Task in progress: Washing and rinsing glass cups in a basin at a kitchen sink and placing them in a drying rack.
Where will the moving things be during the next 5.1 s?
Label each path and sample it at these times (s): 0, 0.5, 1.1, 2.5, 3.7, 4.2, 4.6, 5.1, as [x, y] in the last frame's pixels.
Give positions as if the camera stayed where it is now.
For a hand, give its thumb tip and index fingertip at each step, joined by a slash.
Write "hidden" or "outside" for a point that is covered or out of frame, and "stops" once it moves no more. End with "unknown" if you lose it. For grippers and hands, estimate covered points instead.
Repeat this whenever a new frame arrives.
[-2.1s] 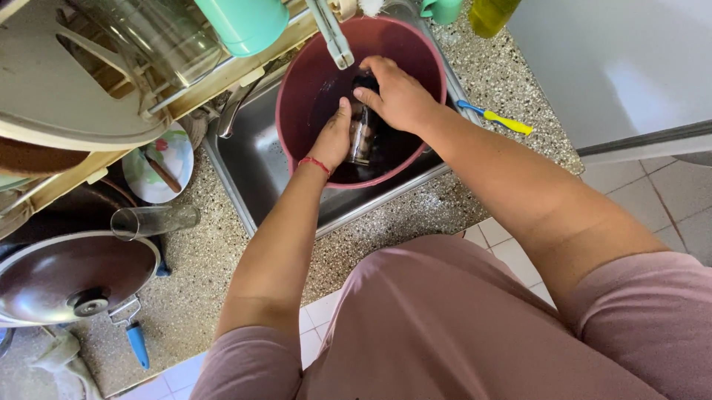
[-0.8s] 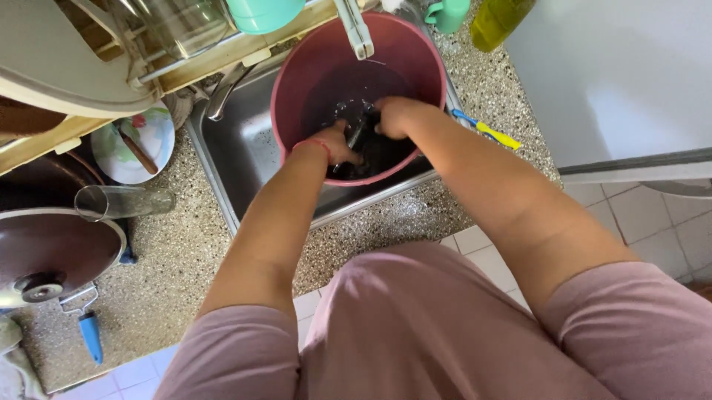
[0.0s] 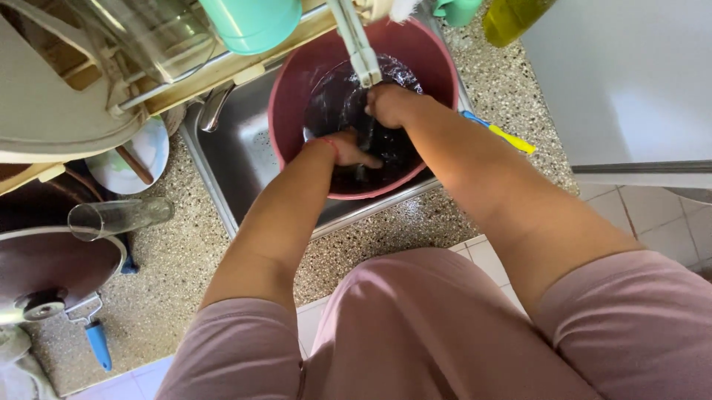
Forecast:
clear drinking glass: [366, 133] [373, 132] [359, 138] [355, 137] [357, 114] [347, 136] [346, 137] [341, 138]
left hand: [385, 168]/[356, 140] [399, 148]/[390, 150] [369, 167]/[361, 148] [365, 167]/[345, 127] [376, 146]/[368, 129] [337, 122]/[358, 130] [330, 123]/[349, 117] [346, 154]/[348, 100]
right hand: [364, 113]/[371, 109] [378, 101]/[377, 99] [384, 117]/[377, 116] [357, 115]/[384, 118] [365, 89]/[354, 96] [350, 118]/[350, 89] [343, 108]/[354, 94] [345, 127]/[339, 83]

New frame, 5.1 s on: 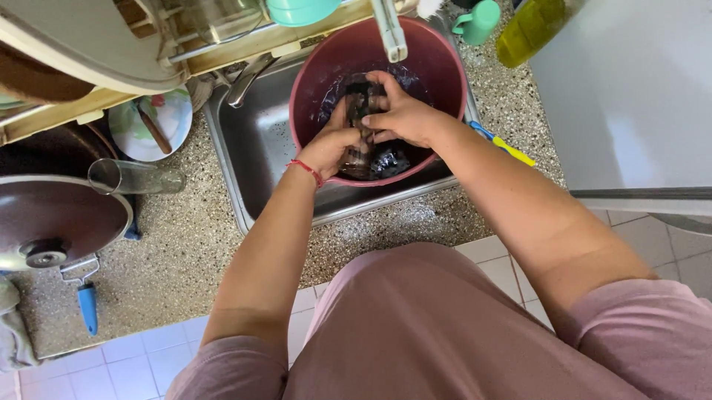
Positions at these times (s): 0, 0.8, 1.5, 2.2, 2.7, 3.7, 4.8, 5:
clear drinking glass: [357, 130] [361, 128] [359, 127] [365, 131] [372, 135] [372, 138] [371, 123] [372, 124]
left hand: [361, 144]/[369, 97] [366, 147]/[363, 97] [372, 155]/[357, 98] [372, 155]/[359, 104] [371, 170]/[358, 140] [384, 163]/[388, 154] [372, 160]/[362, 118] [371, 160]/[363, 118]
right hand: [363, 120]/[362, 81] [353, 125]/[364, 79] [364, 100]/[373, 90] [367, 97]/[375, 93] [397, 110]/[400, 108] [386, 89]/[384, 89] [370, 113]/[378, 74] [372, 119]/[376, 79]

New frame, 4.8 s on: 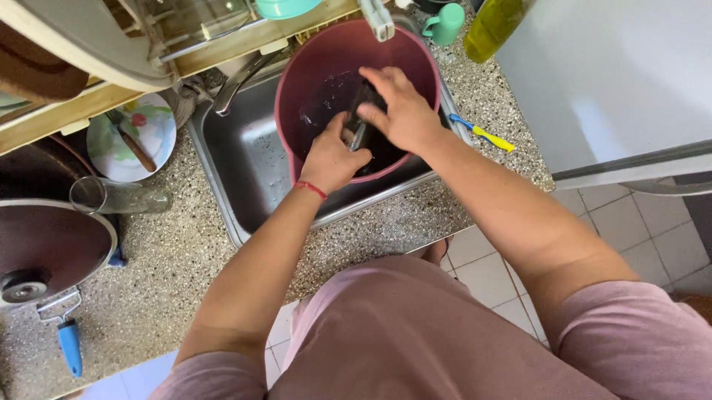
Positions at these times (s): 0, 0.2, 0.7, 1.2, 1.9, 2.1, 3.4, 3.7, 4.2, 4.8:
clear drinking glass: [360, 117] [362, 117] [369, 117] [365, 117] [372, 119] [371, 118] [367, 113] [364, 137] [356, 141] [357, 140]
left hand: [366, 151]/[350, 114] [365, 151]/[351, 114] [367, 157]/[364, 121] [360, 159]/[363, 116] [375, 160]/[357, 111] [367, 159]/[360, 118] [366, 156]/[361, 121] [363, 168]/[350, 138] [369, 167]/[350, 140] [392, 150]/[367, 152]
right hand: [359, 106]/[363, 70] [362, 112]/[361, 74] [391, 73]/[379, 66] [391, 93]/[389, 88] [376, 89]/[404, 107] [378, 89]/[397, 104] [393, 69]/[385, 84] [375, 103]/[372, 100] [380, 110]/[385, 110] [354, 113]/[371, 112]

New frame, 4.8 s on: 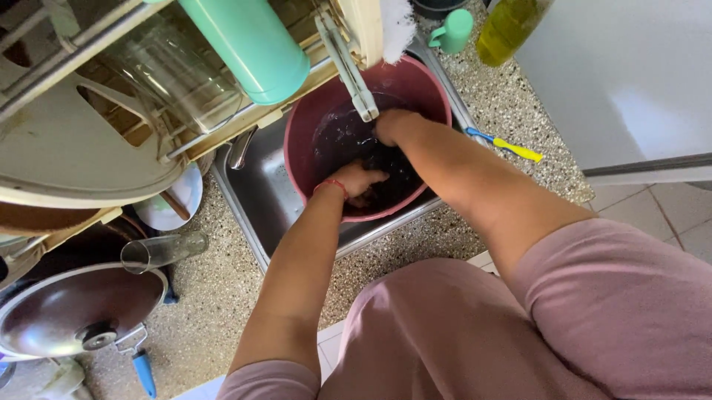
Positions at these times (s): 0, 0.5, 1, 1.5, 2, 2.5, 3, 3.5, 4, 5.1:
clear drinking glass: [370, 164] [356, 171] [366, 158] [366, 149] [364, 148] [368, 150] [366, 149] [367, 148] [367, 151] [371, 153]
left hand: [402, 183]/[380, 180] [363, 169]/[361, 167] [365, 180]/[366, 145] [374, 187]/[362, 139] [373, 188]/[358, 140] [372, 187]/[360, 142] [373, 188]/[359, 141] [373, 188]/[356, 141] [380, 190]/[357, 142] [380, 190]/[355, 136]
right hand: [366, 133]/[385, 128] [374, 125]/[376, 127] [385, 123]/[386, 125] [367, 148]/[389, 132] [372, 142]/[378, 124] [381, 123]/[377, 122] [392, 119]/[378, 111] [393, 124]/[380, 116] [384, 115]/[389, 131] [378, 127]/[399, 140]

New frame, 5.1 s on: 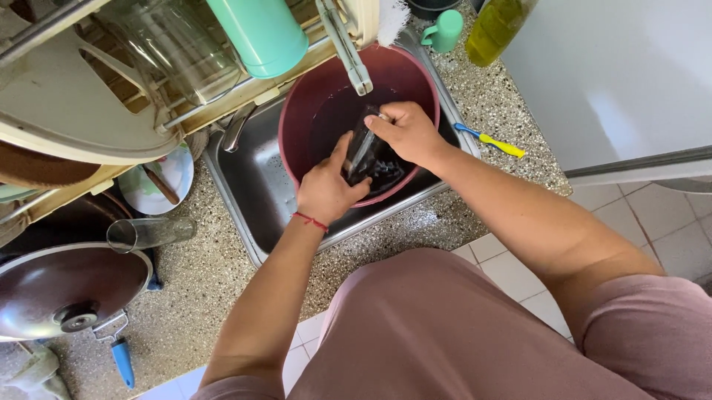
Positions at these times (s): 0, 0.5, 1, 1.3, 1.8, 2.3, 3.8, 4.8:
left hand: [372, 183]/[349, 130] [369, 180]/[347, 130] [371, 184]/[358, 151] [369, 183]/[349, 149] [366, 183]/[348, 151] [364, 182]/[347, 159] [357, 152]/[352, 146] [362, 178]/[347, 128]
right hand: [371, 121]/[391, 135] [371, 120]/[386, 134] [369, 122]/[387, 138] [365, 123]/[383, 134] [364, 131]/[369, 125] [375, 121]/[375, 120] [366, 113]/[356, 100] [369, 113]/[378, 123]

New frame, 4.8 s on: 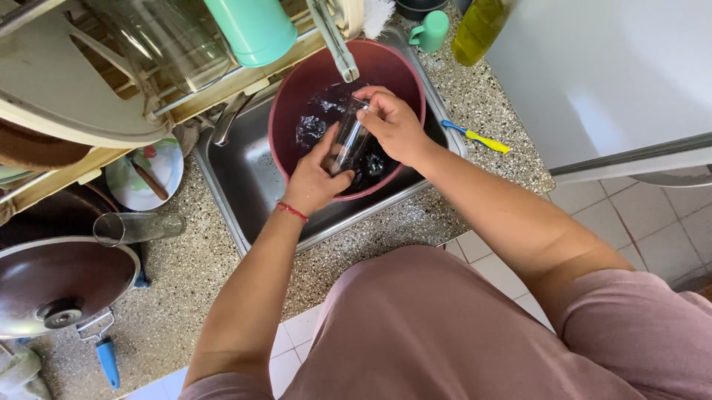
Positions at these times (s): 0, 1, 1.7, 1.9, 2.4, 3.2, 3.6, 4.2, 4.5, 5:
clear drinking glass: [347, 138] [344, 136] [338, 130] [337, 129] [337, 129] [355, 154] [355, 155] [357, 151] [351, 153] [335, 147]
left hand: [352, 176]/[338, 127] [352, 175]/[333, 125] [347, 168]/[324, 122] [347, 167]/[322, 121] [349, 168]/[323, 121] [363, 169]/[350, 151] [363, 178]/[346, 155] [371, 165]/[366, 169] [355, 151]/[354, 160] [337, 167]/[335, 130]
right hand: [359, 113]/[368, 122] [356, 117]/[351, 99] [351, 127]/[357, 122] [349, 130]/[352, 109] [351, 129]/[346, 108] [351, 131]/[360, 123] [350, 155]/[367, 135] [349, 118]/[357, 124] [345, 111]/[344, 111] [349, 108]/[336, 88]

